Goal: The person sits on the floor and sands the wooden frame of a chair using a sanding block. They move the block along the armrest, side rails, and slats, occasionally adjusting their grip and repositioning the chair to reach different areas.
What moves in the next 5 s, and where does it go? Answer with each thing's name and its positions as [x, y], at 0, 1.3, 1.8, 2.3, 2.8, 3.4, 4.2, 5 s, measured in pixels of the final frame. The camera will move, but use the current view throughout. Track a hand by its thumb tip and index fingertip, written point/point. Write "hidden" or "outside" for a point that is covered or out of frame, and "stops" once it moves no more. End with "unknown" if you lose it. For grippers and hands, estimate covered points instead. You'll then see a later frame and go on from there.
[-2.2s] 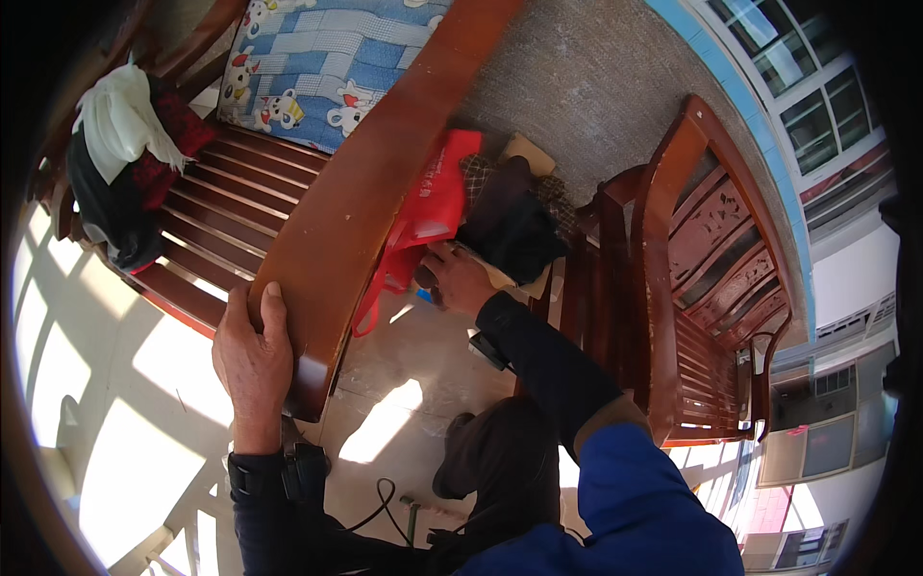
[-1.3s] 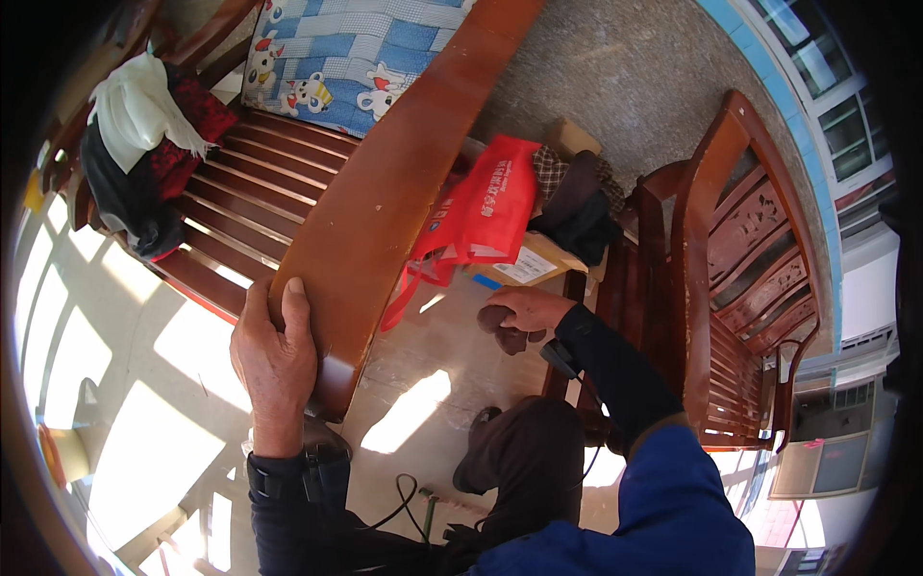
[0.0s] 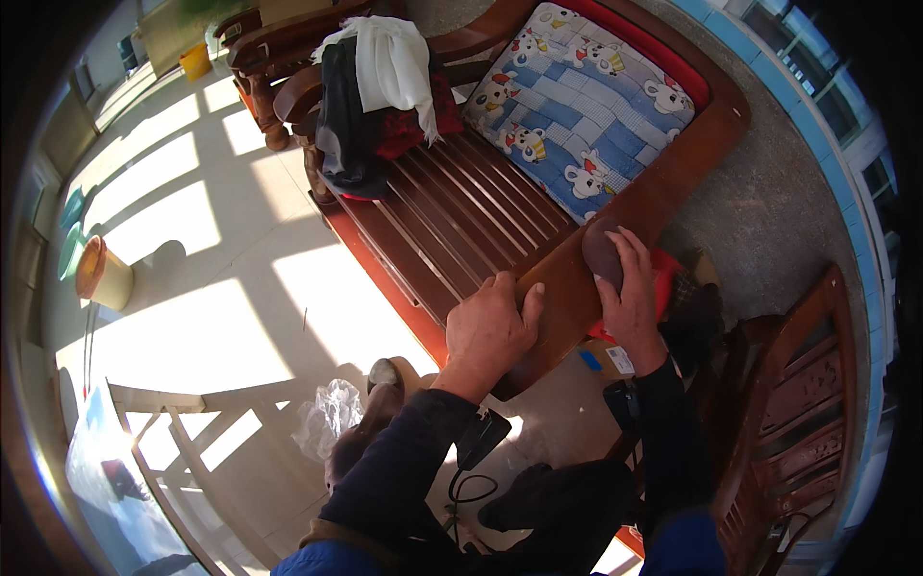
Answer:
brown cloth: [603, 252] [658, 193] [574, 274] [546, 302] [557, 304] [570, 303] stops
left hand: [535, 287]/[509, 294] [520, 288]/[505, 291] [518, 280]/[503, 294] [508, 271]/[503, 287] [515, 270]/[507, 289] [532, 267]/[518, 287] [539, 286]/[517, 291] [550, 303]/[525, 290]
right hand: [600, 279]/[608, 235] [654, 203]/[664, 179] [573, 305]/[583, 253] [546, 336]/[550, 286] [555, 366]/[584, 313] [457, 534]/[454, 533] [589, 415]/[587, 410] [552, 430]/[548, 422]

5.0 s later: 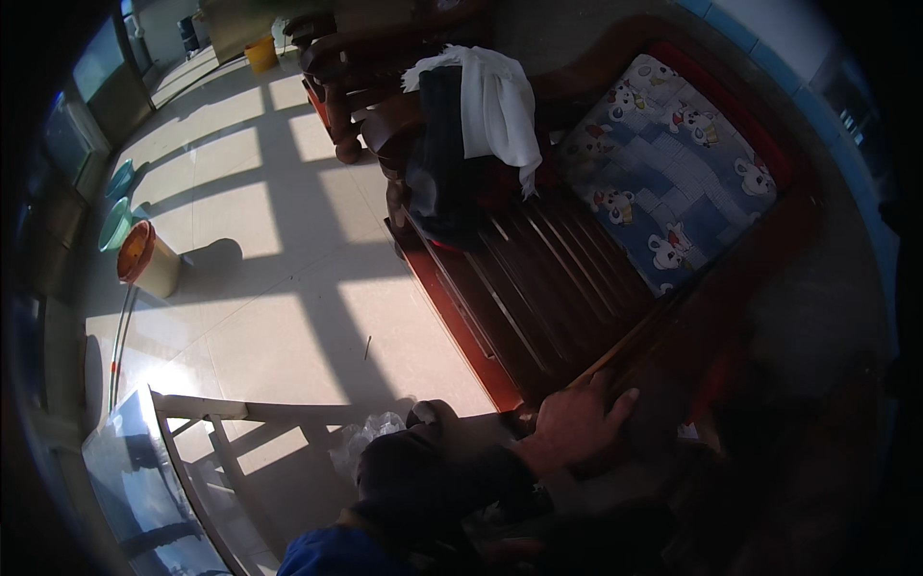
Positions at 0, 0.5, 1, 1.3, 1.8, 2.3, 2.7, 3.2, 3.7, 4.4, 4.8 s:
brown cloth: [660, 403] [660, 403] [660, 403] [654, 372] [722, 293] [740, 258] [706, 284] [645, 359] [582, 435] [656, 431] [702, 376]
left hand: [632, 394]/[606, 370] [636, 386]/[605, 376] [611, 354]/[597, 349] [616, 362]/[601, 357] [623, 386]/[598, 372] [619, 396]/[598, 377] [620, 386]/[600, 377] [599, 348]/[594, 366] [543, 308]/[572, 337] [618, 395]/[606, 363] [610, 396]/[599, 355]
right hand: [591, 483]/[588, 475] [675, 463]/[686, 440] [629, 438]/[665, 384] [641, 403]/[656, 361] [717, 308]/[727, 281] [734, 267]/[741, 243] [702, 299]/[708, 272] [638, 391]/[643, 353] [576, 466]/[557, 453] [629, 448]/[667, 423] [683, 386]/[702, 370]

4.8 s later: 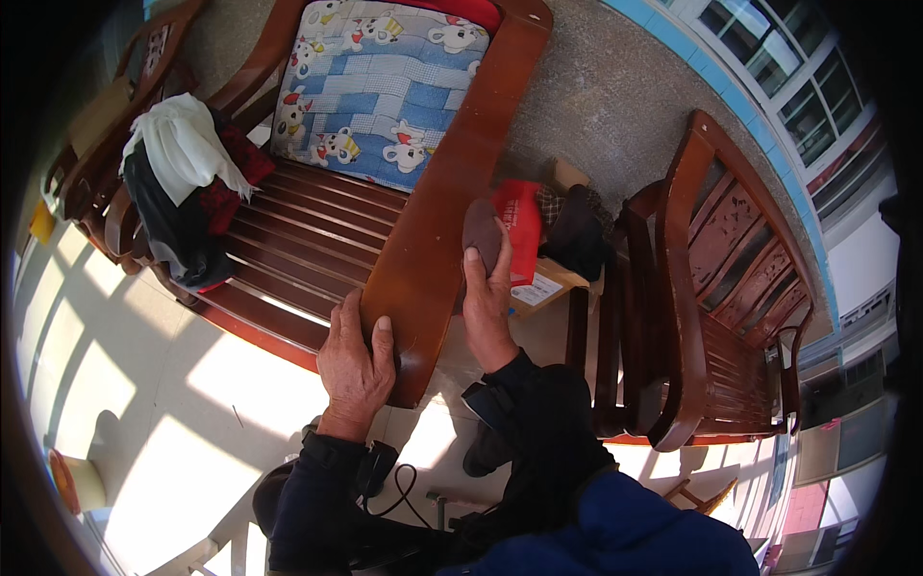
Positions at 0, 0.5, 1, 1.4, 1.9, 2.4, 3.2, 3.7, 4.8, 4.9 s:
brown cloth: [482, 233] [485, 208] [490, 198] [485, 199] [444, 270] [422, 345] [427, 334] hidden [425, 300] [429, 289]
left hand: [384, 315]/[356, 287] [364, 323]/[343, 297] [358, 329]/[332, 306] [359, 330]/[334, 305] [355, 324]/[334, 301] [348, 320]/[326, 300] [353, 326]/[329, 302] [357, 335]/[320, 311] [339, 332]/[305, 309] [339, 331]/[307, 308]
right hand: [468, 256]/[486, 228] [475, 220]/[491, 200] [484, 207]/[497, 191] [476, 203]/[485, 185] [431, 284]/[451, 249] [414, 357]/[428, 318] [421, 345]/[435, 322] [400, 347]/[407, 327] [429, 289]/[431, 279] [428, 279]/[432, 269]

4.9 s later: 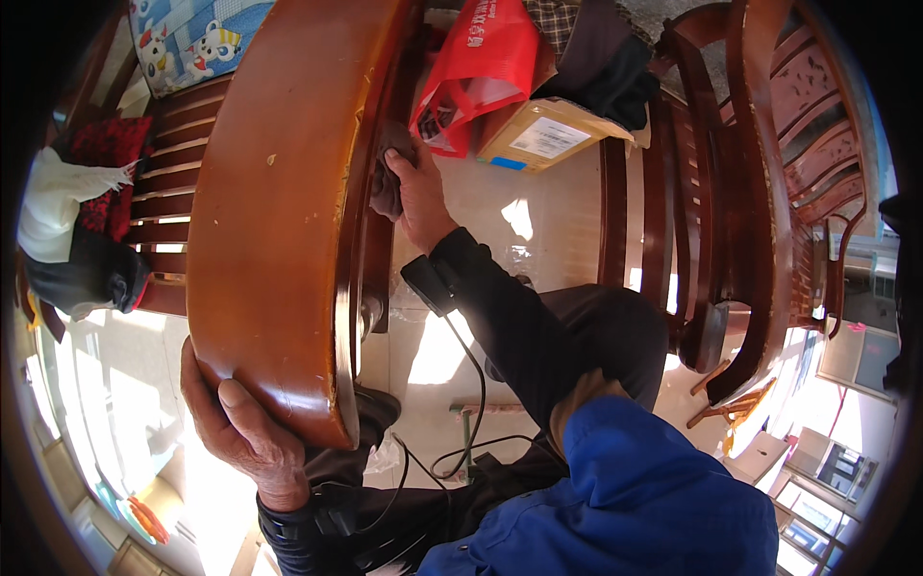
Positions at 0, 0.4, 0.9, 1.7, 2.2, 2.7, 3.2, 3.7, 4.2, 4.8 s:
brown cloth: [389, 173] [377, 224] [373, 196] [375, 170] [377, 154] [406, 172] [470, 215] [362, 74] [314, 9] [228, 267]
left hand: [214, 378]/[187, 332] [214, 366]/[191, 324] [202, 375]/[180, 331] [288, 336]/[230, 297] [309, 323]/[242, 285] [291, 322]/[235, 282] [289, 317]/[234, 281] [290, 317]/[235, 275] [294, 319]/[237, 279] [289, 320]/[244, 277]
right hand: [384, 160]/[391, 141] [365, 234]/[383, 198] [363, 193]/[380, 157] [400, 251]/[399, 224] [413, 269]/[410, 242] [400, 262]/[394, 239] [480, 245]/[477, 165] [410, 106]/[363, 51] [342, 26]/outside [290, 276]/[192, 242]

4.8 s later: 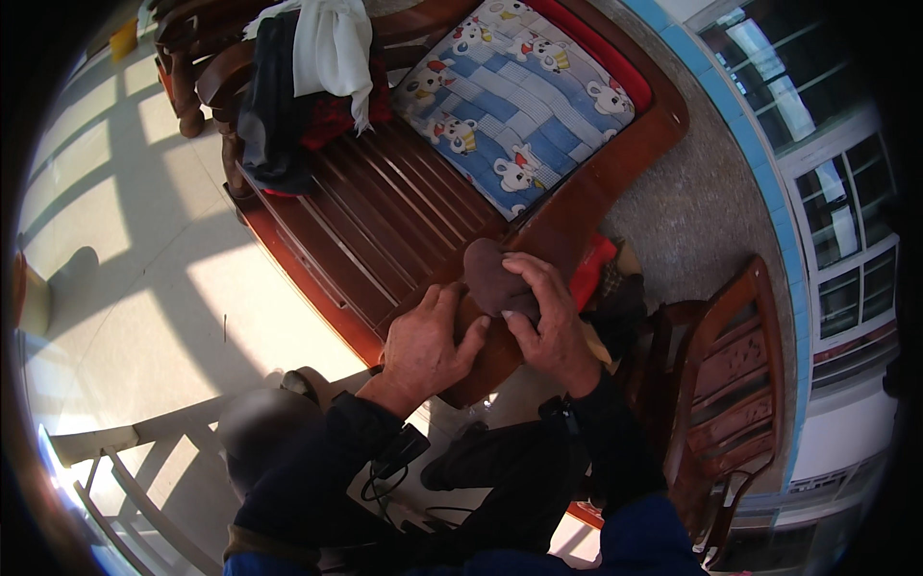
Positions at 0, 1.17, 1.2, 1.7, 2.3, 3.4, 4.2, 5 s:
brown cloth: [498, 279] [497, 252] [495, 252] [493, 250] [504, 257] [542, 201] [449, 331] [527, 280]
left hand: [482, 323]/[459, 285] [463, 308]/[429, 295] [460, 306]/[428, 293] [453, 308]/[429, 297] [366, 241]/[359, 242] [347, 251]/[342, 249] [351, 252]/[342, 249] [420, 299]/[406, 290]
right hand: [514, 307]/[512, 259] [499, 260]/[502, 226] [498, 259]/[502, 225] [497, 260]/[502, 226] [515, 268]/[509, 232] [536, 196]/[544, 180] [485, 362]/[457, 329] [533, 306]/[550, 259]

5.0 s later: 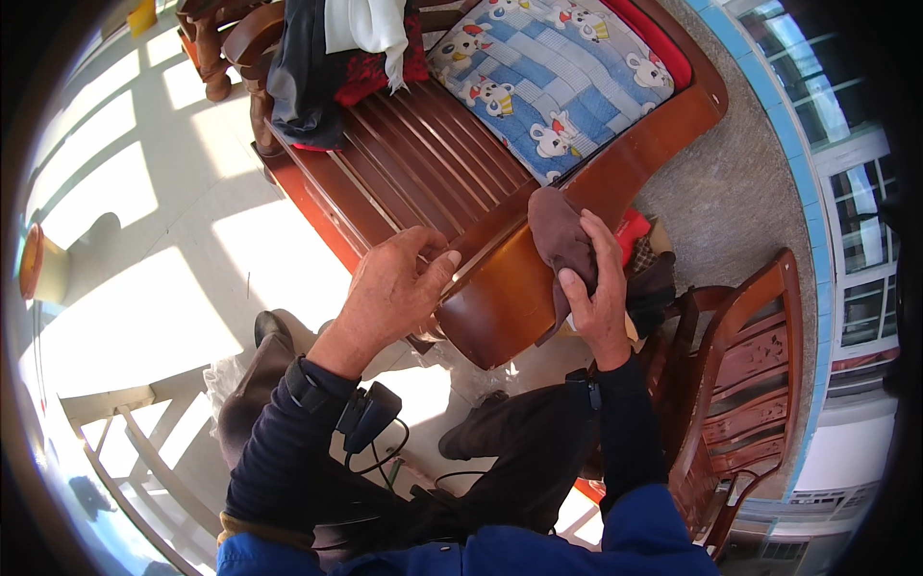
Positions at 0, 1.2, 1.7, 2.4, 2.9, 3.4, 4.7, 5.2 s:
brown cloth: [562, 242] [564, 246] [564, 246] [564, 246] [564, 246] [564, 246] [548, 218] [557, 216]
left hand: [453, 253]/[438, 245] [503, 253]/[483, 271] [513, 289]/[486, 283] [509, 312]/[489, 311] [479, 300]/[468, 302] [443, 214]/[441, 223] [445, 181]/[438, 198] [460, 149]/[460, 169]
right hand: [567, 270]/[587, 223] [399, 492]/[399, 492] [396, 485]/[397, 492] [361, 447]/[363, 453] [388, 393]/[390, 396] [475, 423]/[461, 412] [539, 243]/[547, 208] [550, 241]/[559, 206]

